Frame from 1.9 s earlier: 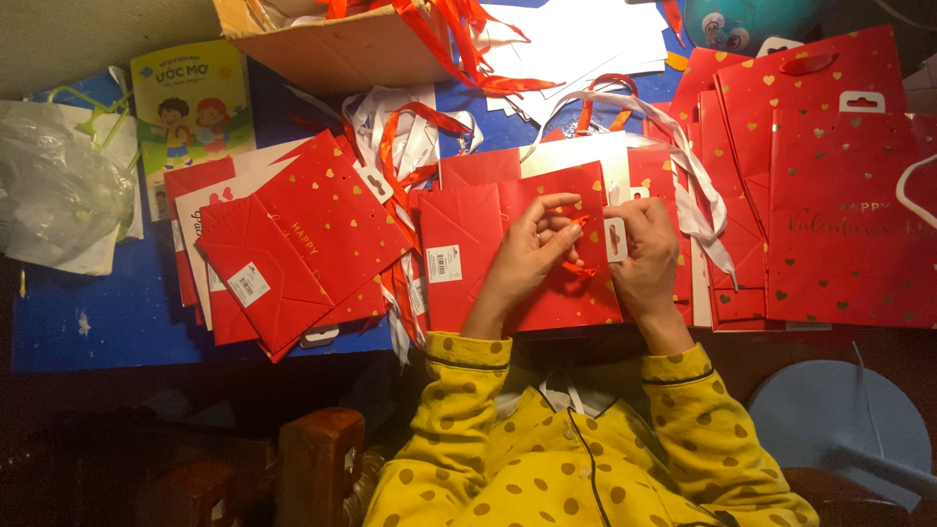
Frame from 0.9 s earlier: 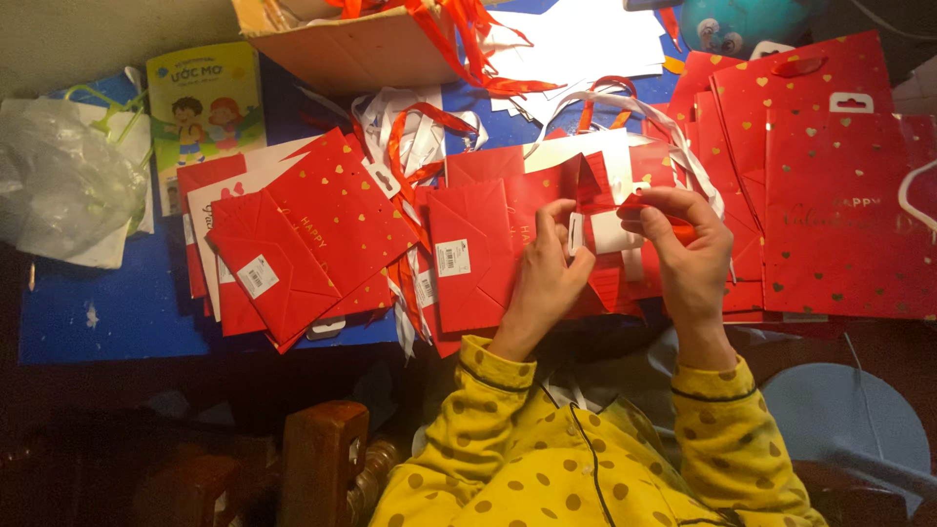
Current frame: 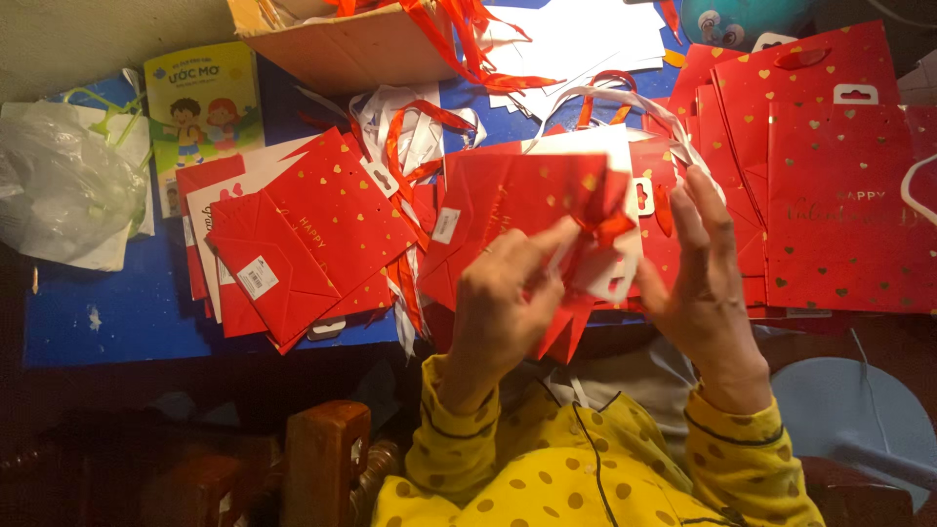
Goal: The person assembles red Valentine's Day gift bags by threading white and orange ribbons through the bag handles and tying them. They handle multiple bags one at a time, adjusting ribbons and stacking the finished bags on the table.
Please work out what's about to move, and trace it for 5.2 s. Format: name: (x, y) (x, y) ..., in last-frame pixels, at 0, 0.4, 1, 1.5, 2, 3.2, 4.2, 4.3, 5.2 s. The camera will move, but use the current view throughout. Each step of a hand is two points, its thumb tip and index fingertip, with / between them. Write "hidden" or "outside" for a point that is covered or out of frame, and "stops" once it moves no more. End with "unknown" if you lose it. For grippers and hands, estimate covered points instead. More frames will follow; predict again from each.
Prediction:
red Valentine's gift bag with gold hearts: (527, 242) (501, 247) (543, 189) (545, 198) (546, 200) (553, 199) (552, 199) (548, 203) (523, 235)
red satin ribbon: (608, 79) (608, 79) (608, 79) (611, 79) (601, 103) (653, 237) (667, 250) (668, 252) (671, 265)
left hand: (554, 267)/(569, 219) (590, 322)/(600, 307) (612, 240)/(588, 184) (621, 266)/(594, 205) (615, 262)/(591, 203) (628, 270)/(632, 255) (645, 229)/(635, 178) (653, 248)/(635, 184) (615, 264)/(593, 206)
right hand: (645, 255)/(666, 194) (599, 270)/(608, 245) (659, 203)/(659, 184) (605, 97)/(619, 75) (614, 144)/(640, 80) (678, 229)/(663, 223) (706, 216)/(695, 215) (708, 216)/(699, 216) (682, 221)/(668, 215)

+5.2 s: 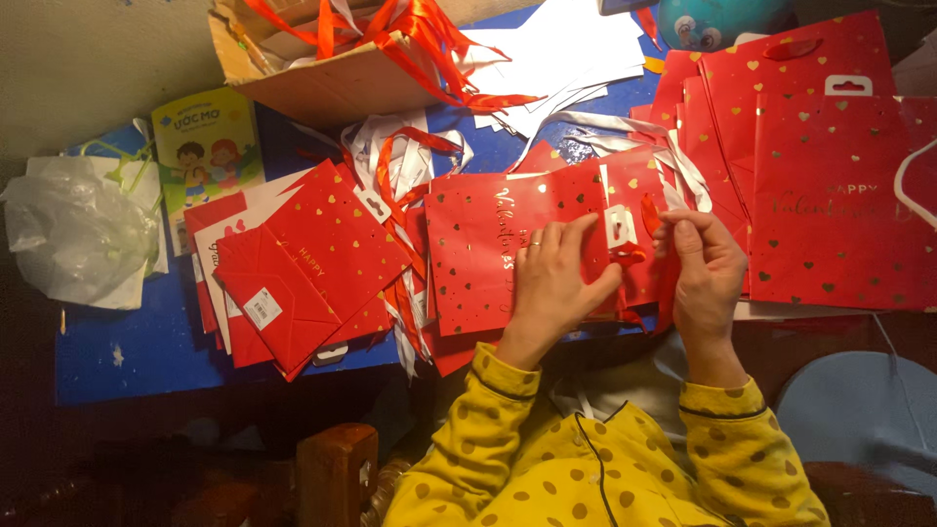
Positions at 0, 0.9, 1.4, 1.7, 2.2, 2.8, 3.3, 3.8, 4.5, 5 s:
long red satin ribbon: (404, 307) (404, 307) (404, 307) (404, 307) (423, 281) (458, 261) (460, 253) (466, 250) (540, 262) (604, 285)
white satin ribbon: hidden hidden hidden (416, 331) (444, 309) (500, 267) (505, 266) (504, 269) (441, 248) (440, 235)
left hand: (615, 271)/(589, 214) (607, 273)/(588, 226) (615, 279)/(595, 231) (515, 294)/(506, 278) (448, 292)/(436, 274) (497, 262)/(486, 247) (497, 265)/(487, 250) (491, 262)/(483, 251) (427, 256)/(419, 258) (441, 250)/(423, 233)
right hand: (679, 224)/(665, 219) (688, 238)/(675, 228) (668, 251)/(658, 240) (588, 280)/(575, 275) (581, 286)/(567, 276) (531, 307)/(527, 282) (544, 301)/(512, 288) (529, 304)/(524, 293) (655, 256)/(648, 257) (774, 271)/(772, 268)

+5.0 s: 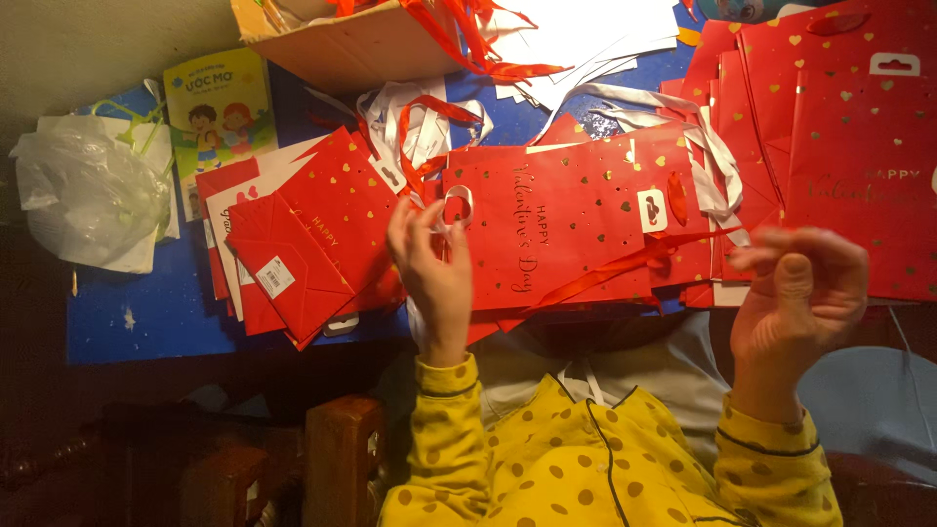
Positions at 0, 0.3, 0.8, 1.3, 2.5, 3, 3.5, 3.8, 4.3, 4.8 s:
long red satin ribbon: (622, 266) (776, 271) (649, 242) (601, 274) (621, 317) (618, 323) (618, 324) (619, 326) (586, 234) (583, 233)
left hand: (455, 226)/(437, 208) (617, 240)/(601, 203) (615, 241)/(599, 204) (589, 238)/(588, 238) (591, 255)/(587, 250) (576, 240)/(575, 236) (604, 253)/(600, 240) (604, 253)/(603, 245) (601, 250)/(598, 233) (610, 242)/(591, 242)
right hand: (799, 259)/(796, 256) (877, 291)/(890, 273) (661, 206)/(660, 188) (610, 237)/(612, 225) (611, 269)/(622, 253) (613, 266)/(621, 247) (617, 262)/(617, 242) (621, 260)/(617, 240) (620, 259)/(612, 232) (618, 260)/(610, 232)

